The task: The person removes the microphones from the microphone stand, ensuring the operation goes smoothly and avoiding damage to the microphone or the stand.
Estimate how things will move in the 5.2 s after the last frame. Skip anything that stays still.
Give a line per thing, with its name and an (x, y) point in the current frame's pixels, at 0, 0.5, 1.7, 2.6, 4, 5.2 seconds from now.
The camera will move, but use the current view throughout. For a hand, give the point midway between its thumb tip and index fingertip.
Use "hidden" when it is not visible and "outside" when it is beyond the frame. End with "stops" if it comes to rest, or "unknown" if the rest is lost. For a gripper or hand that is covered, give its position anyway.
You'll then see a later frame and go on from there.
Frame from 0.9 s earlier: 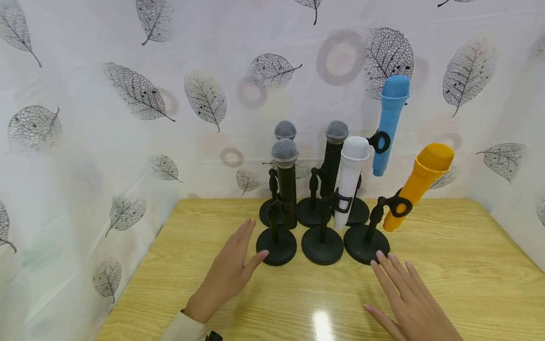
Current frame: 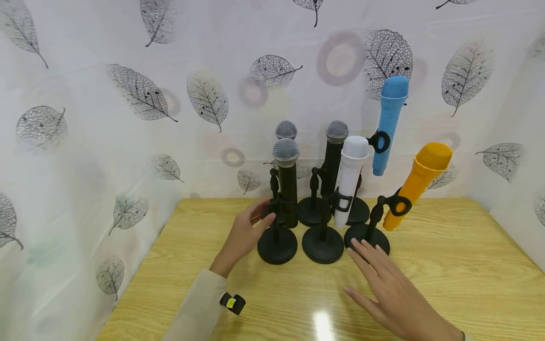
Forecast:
black microphone with silver mesh head: (288, 183) (288, 183) (293, 200) (306, 214) (328, 227) (335, 230)
black microphone stand with round base: (277, 234) (276, 234) (280, 252) (287, 267) (301, 281) (307, 283)
left hand: (273, 208) (277, 206) (282, 227) (292, 243) (312, 257) (320, 255)
right hand: (344, 270) (338, 263) (335, 250) (333, 245) stops

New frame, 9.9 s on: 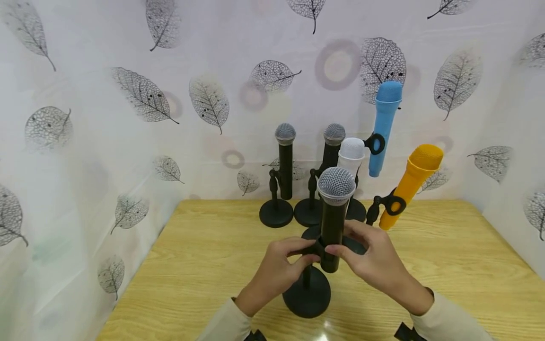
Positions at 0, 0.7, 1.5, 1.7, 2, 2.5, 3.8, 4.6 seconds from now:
black microphone with silver mesh head: (333, 220) (332, 216) (335, 215) (334, 215) (333, 213) (334, 212) (336, 209) (336, 206)

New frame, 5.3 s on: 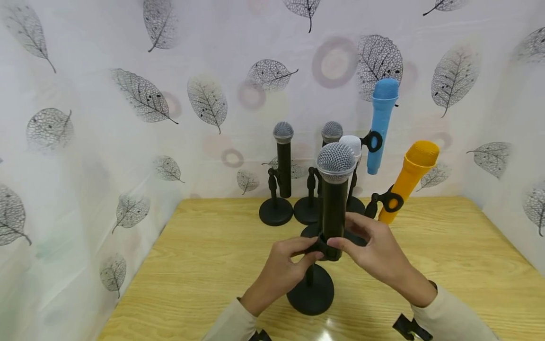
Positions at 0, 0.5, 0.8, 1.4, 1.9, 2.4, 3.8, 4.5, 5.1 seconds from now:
black microphone with silver mesh head: (334, 202) (336, 203) (339, 193) (341, 185) (363, 157) (366, 181) (384, 257) (395, 282) (408, 285)
black microphone stand with round base: (310, 278) (310, 279) (310, 279) (309, 281) (309, 279) (310, 280) (270, 263) (251, 249) (240, 238)
left hand: (324, 247) (325, 248) (326, 249) (325, 248) (325, 248) (323, 253) (272, 242) (251, 226) (238, 215)
right hand: (329, 231) (328, 231) (330, 225) (332, 219) (341, 204) (353, 212) (394, 278) (407, 302) (418, 306)

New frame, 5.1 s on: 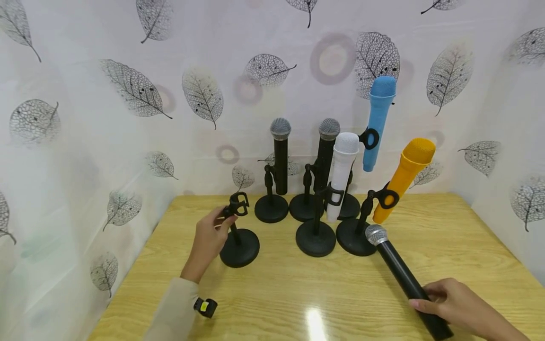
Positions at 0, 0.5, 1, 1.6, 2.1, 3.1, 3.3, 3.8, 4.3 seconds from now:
black microphone with silver mesh head: (408, 280) (410, 269) (412, 260) (408, 257) (403, 254) (392, 245) stops
black microphone stand with round base: (237, 236) (230, 229) (226, 225) (225, 223) stops
left hand: (235, 213) (228, 206) (222, 200) (221, 198) (219, 199) (261, 224) (265, 210) (266, 186) (266, 176)

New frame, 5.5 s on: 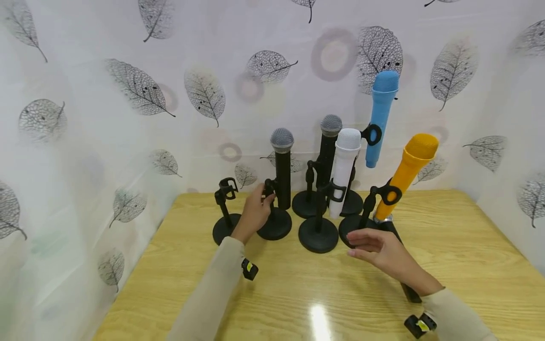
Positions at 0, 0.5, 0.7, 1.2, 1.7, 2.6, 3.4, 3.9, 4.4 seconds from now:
black microphone with silver mesh head: (283, 169) (285, 181) (287, 186) (292, 196) (304, 208) (326, 219) (327, 221) (329, 219) (332, 218)
black microphone stand with round base: (273, 214) (274, 228) (275, 234) (278, 247) (286, 261) (301, 274) (302, 275) stops
left hand: (274, 193) (276, 206) (277, 211) (282, 222) (293, 235) (312, 247) (314, 238) stops
right hand: (348, 245) (346, 241) (344, 238) (337, 229) (329, 221) (321, 226) (323, 229) (327, 230) (327, 227)

